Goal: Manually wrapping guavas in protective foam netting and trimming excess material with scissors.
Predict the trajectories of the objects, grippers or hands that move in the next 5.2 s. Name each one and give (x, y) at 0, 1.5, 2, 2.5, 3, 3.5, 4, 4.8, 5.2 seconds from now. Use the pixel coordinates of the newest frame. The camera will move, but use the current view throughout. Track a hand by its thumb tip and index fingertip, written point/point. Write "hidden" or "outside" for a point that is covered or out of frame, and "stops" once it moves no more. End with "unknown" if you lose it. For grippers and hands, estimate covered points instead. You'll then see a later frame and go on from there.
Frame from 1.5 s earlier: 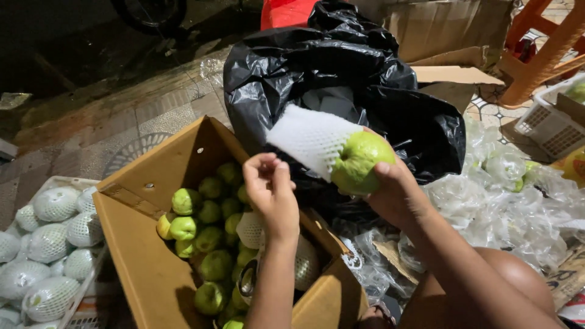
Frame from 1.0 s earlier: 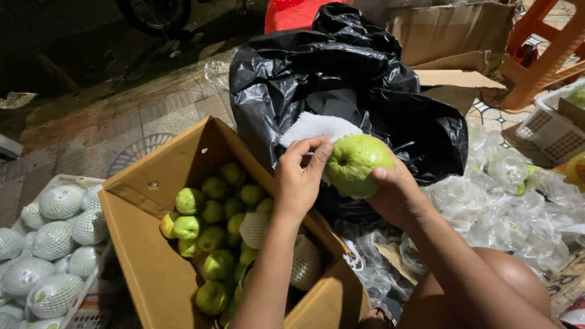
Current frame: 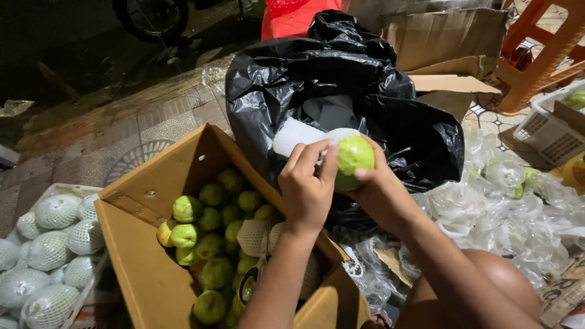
green guava: (351, 162) (356, 151) (341, 162) (349, 160) (335, 169) (338, 173) (314, 141) (353, 145) (359, 139)
white foam net sleeve: (306, 139) (359, 149) (343, 162) (353, 159) (337, 167) (338, 166) (314, 135) (354, 137) (359, 132)
left hand: (331, 146)/(331, 141) (317, 142)/(322, 143) (294, 141)/(297, 151) (317, 145)/(324, 156) (311, 123)/(310, 131) (321, 157)/(326, 154) (292, 133)/(297, 128) (317, 132)/(326, 103) (343, 121)/(346, 110)
right hand: (349, 170)/(355, 134) (403, 131)/(358, 130) (384, 137)/(342, 144) (383, 134)/(341, 141) (368, 137)/(327, 150) (372, 140)/(330, 150) (363, 151)/(352, 146) (351, 156)/(368, 115) (348, 147)/(366, 117)

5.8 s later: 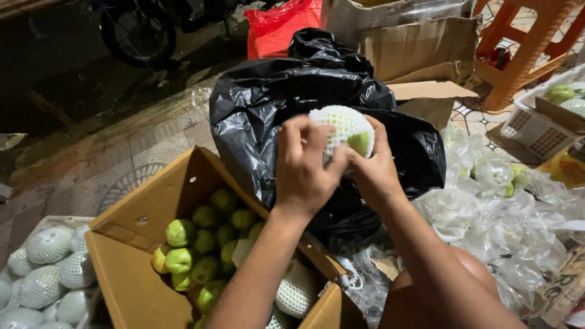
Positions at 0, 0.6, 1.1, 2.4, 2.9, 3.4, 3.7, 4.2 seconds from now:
green guava: (344, 137) (347, 137) (353, 130) (345, 133) (345, 130) (344, 137) (344, 138) (338, 140)
white foam net sleeve: (340, 133) (347, 129) (355, 130) (348, 135) (348, 131) (347, 138) (347, 140) (342, 142)
left hand: (346, 142)/(330, 129) (342, 125)/(328, 108) (364, 159)/(372, 144) (344, 157)/(353, 145) (335, 155)/(305, 122) (343, 173)/(329, 181) (346, 178)/(334, 190) (333, 177)/(322, 184)
right hand: (342, 148)/(362, 118) (343, 143)/(351, 121) (361, 148)/(366, 113) (345, 162)/(368, 124) (344, 140)/(358, 118) (342, 147)/(339, 130) (341, 149)/(337, 134) (334, 154)/(332, 145)

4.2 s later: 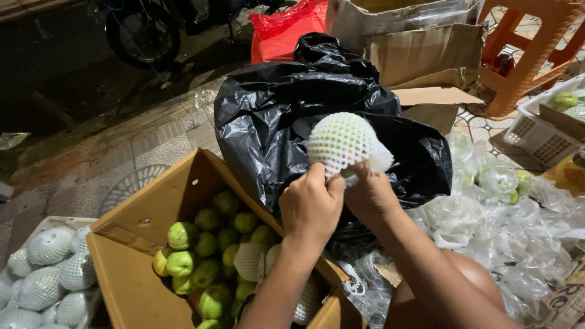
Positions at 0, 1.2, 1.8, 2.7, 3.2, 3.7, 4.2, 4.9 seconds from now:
green guava: (342, 144) (331, 165) (301, 189) (208, 217) (207, 218) (207, 216) (204, 216) (253, 206)
white foam net sleeve: (346, 146) (340, 167) (309, 189) (209, 209) (209, 210) (210, 210) (206, 210) (257, 201)
black-handled scissors: hidden (243, 308) (246, 309) (251, 309) (258, 301) (265, 293) (273, 285) (353, 284)
left hand: (337, 181)/(326, 187) (262, 206)/(262, 192) (232, 212)/(247, 182) (168, 223)/(195, 207) (172, 223)/(190, 208) (174, 223)/(191, 206) (169, 224)/(185, 208) (227, 211)/(245, 193)
right hand: (338, 158)/(336, 149) (361, 170)/(318, 165) (320, 199)/(298, 195) (275, 300)/(263, 291) (257, 303)/(258, 296) (263, 303)/(262, 287) (279, 281)/(282, 277) outside/(366, 281)

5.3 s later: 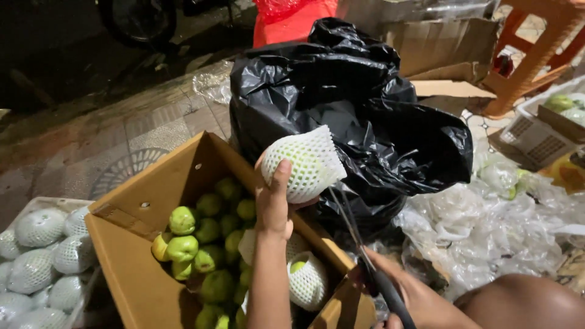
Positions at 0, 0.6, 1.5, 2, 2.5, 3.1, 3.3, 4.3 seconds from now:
green guava: (296, 168) (308, 172) (312, 173) (301, 170) (316, 173) (321, 174) (323, 176) (297, 169)
white foam net sleeve: (303, 165) (316, 171) (316, 173) (305, 168) (320, 174) (324, 174) (326, 176) (301, 168)
black-handled scissors: (364, 258) (367, 243) (371, 247) (366, 252) (370, 240) (370, 238) (373, 239) (357, 254)
left hand: (284, 165)/(275, 149) (306, 173)/(284, 145) (307, 170)/(289, 147) (286, 166)/(278, 152) (310, 171)/(293, 149) (316, 173)/(297, 149) (319, 176)/(299, 147) (288, 175)/(269, 145)
right hand: (389, 302)/(363, 245) (382, 302)/(357, 229) (368, 267)/(360, 248) (366, 283)/(353, 250) (363, 264)/(355, 234) (360, 260)/(356, 240) (362, 259)/(357, 236) (345, 284)/(345, 247)

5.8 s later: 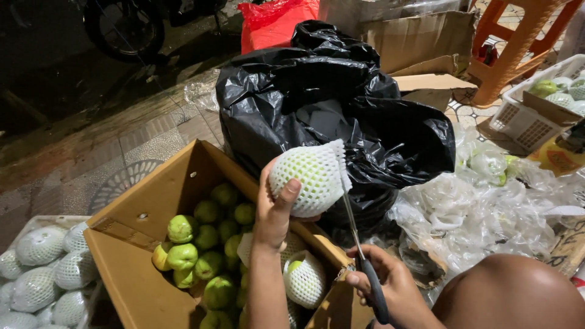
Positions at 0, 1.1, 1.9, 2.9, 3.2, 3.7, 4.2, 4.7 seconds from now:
green guava: (305, 181) (316, 187) (313, 184) (325, 196) (328, 200) stops
white foam net sleeve: (311, 179) (321, 186) (319, 184) (330, 195) (332, 200) stops
black-handled scissors: (360, 252) (364, 256) (361, 259) (370, 247) (373, 245) (375, 246) (380, 241) (371, 249)
left hand: (295, 183)/(285, 157) (309, 185)/(301, 162) (294, 178)/(299, 172) (308, 182)/(317, 176) (309, 185)/(304, 176) (310, 184)/(320, 176) (299, 181)/(319, 180) (302, 179)/(326, 187)
right hand: (347, 273)/(346, 259) (348, 273)/(348, 250) (347, 288)/(347, 257) (356, 260)/(353, 254) (357, 258)/(355, 254) (357, 252)/(360, 262) (365, 249)/(362, 251) (353, 267)/(355, 242)

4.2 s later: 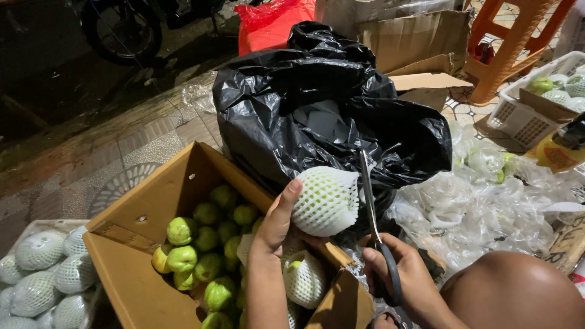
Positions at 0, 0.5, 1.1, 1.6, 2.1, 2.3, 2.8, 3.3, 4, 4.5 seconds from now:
green guava: (324, 201) (324, 201) (324, 202) (325, 204) (327, 206) (327, 205) (327, 205) (315, 191) (248, 241) (267, 251)
white foam net sleeve: (325, 201) (326, 201) (326, 202) (327, 204) (329, 206) (329, 205) (329, 205) (317, 191) (249, 239) (268, 250)
black-handled scissors: (378, 239) (369, 248) (371, 241) (374, 242) (374, 238) (379, 237) (374, 239) (391, 214) (310, 225) (295, 237)
left hand: (296, 181)/(316, 180) (299, 179)/(323, 187) (298, 180)/(316, 183) (300, 183)/(319, 184) (303, 183)/(322, 185) (303, 183)/(321, 186) (303, 182)/(323, 187) (279, 183)/(288, 175) (233, 228)/(248, 237) (263, 244)/(253, 243)
right hand: (363, 248)/(361, 250) (351, 266)/(353, 241) (356, 256)/(357, 251) (356, 259)/(355, 241) (352, 256)/(361, 243) (359, 251)/(364, 248) (351, 263)/(365, 230) (367, 236)/(371, 222) (297, 249)/(298, 226) (297, 256)/(294, 239)

